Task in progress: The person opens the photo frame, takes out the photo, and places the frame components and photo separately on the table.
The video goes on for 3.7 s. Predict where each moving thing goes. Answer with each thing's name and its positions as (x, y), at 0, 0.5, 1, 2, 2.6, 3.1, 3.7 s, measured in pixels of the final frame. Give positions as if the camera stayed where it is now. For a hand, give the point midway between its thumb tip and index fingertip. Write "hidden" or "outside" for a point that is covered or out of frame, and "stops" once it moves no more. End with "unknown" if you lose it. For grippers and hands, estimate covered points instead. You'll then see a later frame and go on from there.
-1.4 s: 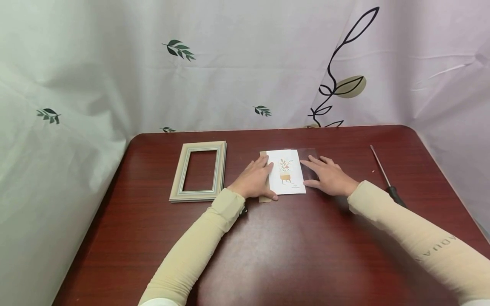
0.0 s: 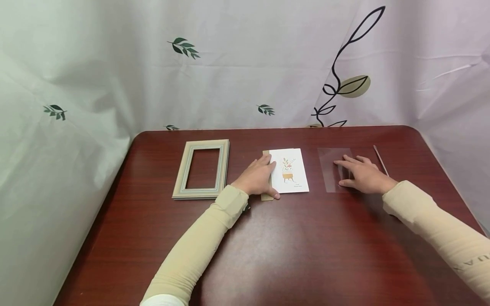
brown backing board: (272, 173) (272, 173) (272, 173) (269, 172) (263, 171) stops
right hand: (336, 173) (303, 169) (277, 175) (287, 175) (290, 174) (291, 175) unknown

